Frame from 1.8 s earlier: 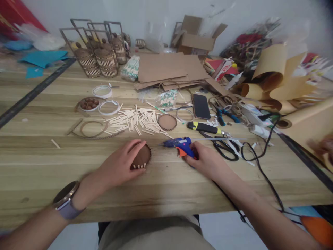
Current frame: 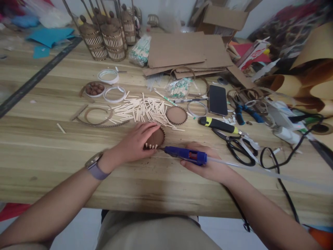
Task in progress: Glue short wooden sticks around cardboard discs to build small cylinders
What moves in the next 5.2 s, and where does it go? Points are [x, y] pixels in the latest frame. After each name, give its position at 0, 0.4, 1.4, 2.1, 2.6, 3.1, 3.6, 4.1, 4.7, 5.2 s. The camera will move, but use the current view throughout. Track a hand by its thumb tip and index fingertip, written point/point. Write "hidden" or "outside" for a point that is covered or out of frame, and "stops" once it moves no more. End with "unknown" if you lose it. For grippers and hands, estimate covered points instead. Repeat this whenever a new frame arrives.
blue hot glue gun: [189, 155] [187, 156] [185, 158] [185, 158] [199, 142] [189, 156] [189, 165] stops
short wooden stick: [178, 129] [178, 129] [178, 129] [178, 129] [178, 129] [178, 129] [178, 131] [163, 143] [159, 145] [157, 146]
right hand: [180, 161]/[187, 162] [178, 161]/[186, 164] [176, 162]/[185, 165] [176, 162]/[182, 165] [189, 146]/[188, 156] [194, 149]/[205, 156] [183, 132]/[178, 130] [166, 144]/[163, 146] [162, 146]/[161, 149] [159, 145]/[158, 149]

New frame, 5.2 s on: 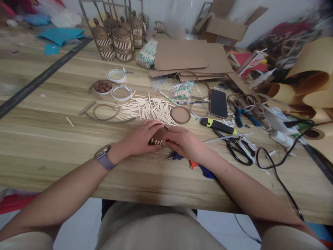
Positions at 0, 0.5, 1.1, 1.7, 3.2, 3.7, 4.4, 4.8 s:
blue hot glue gun: [191, 161] [191, 161] [191, 161] [191, 161] [191, 161] [191, 161] [201, 142] [209, 135]
right hand: [164, 141]/[163, 146] [163, 141]/[162, 144] [163, 141]/[164, 144] [163, 142]/[164, 144] [163, 143]/[164, 145] [193, 142]/[199, 148] [207, 155]/[211, 154] [200, 145]/[204, 143]

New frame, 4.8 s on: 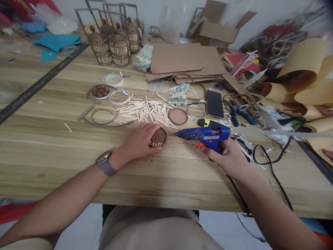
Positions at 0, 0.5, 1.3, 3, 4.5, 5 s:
blue hot glue gun: [206, 135] [194, 138] [195, 146] [189, 153] stops
right hand: [197, 146]/[201, 143] [184, 148]/[183, 146] [185, 154]/[186, 155] [180, 158]/[187, 161] stops

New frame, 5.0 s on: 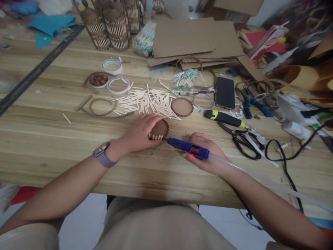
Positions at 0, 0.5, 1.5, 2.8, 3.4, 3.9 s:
blue hot glue gun: [190, 148] [206, 134] [189, 152] stops
short wooden stick: hidden hidden hidden [172, 125] [164, 137] [162, 137]
right hand: [181, 153]/[190, 155] [191, 137]/[196, 141] [174, 115]/[170, 111] [170, 123]/[167, 122] [166, 137]/[164, 138] [165, 138]/[163, 139]

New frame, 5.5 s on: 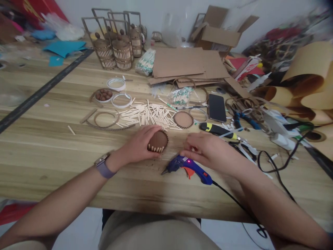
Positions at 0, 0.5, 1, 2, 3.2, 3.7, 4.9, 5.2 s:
blue hot glue gun: [186, 164] [185, 160] [197, 147] [190, 151] [187, 153] [187, 154] [194, 148] [180, 157]
left hand: [161, 157]/[164, 128] [159, 150]/[161, 123] stops
right hand: [180, 153]/[190, 155] [193, 170]/[198, 169] [196, 160]/[198, 156] [184, 157]/[184, 159] [180, 158]/[180, 158] [179, 159]/[179, 157] [186, 153]/[186, 165] [185, 161]/[189, 170]

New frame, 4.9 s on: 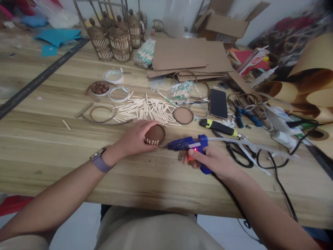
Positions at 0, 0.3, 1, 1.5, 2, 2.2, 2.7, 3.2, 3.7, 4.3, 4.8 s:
blue hot glue gun: [193, 145] [178, 155] [175, 158] [175, 158] [175, 158] [175, 158] [175, 158] [175, 158] [175, 158] [175, 158] [177, 155]
short wooden stick: hidden hidden hidden [166, 133] [162, 143] [161, 143] [159, 141] stops
left hand: [156, 145]/[160, 123] [156, 145]/[159, 123] [156, 146]/[159, 124] [156, 146]/[159, 124] [158, 146]/[160, 125] [158, 147]/[160, 125] [158, 147]/[160, 124] [158, 148]/[160, 125] [157, 147]/[160, 125] [155, 149]/[156, 110] [158, 146]/[152, 109]
right hand: [185, 149]/[184, 161] [183, 158]/[187, 167] [175, 125]/[176, 125] [170, 130]/[168, 132] [166, 142]/[162, 140] [165, 142]/[159, 139] [160, 142]/[153, 141] [160, 141]/[154, 142] [159, 140]/[156, 144] [164, 144]/[164, 139] [183, 166]/[188, 162]

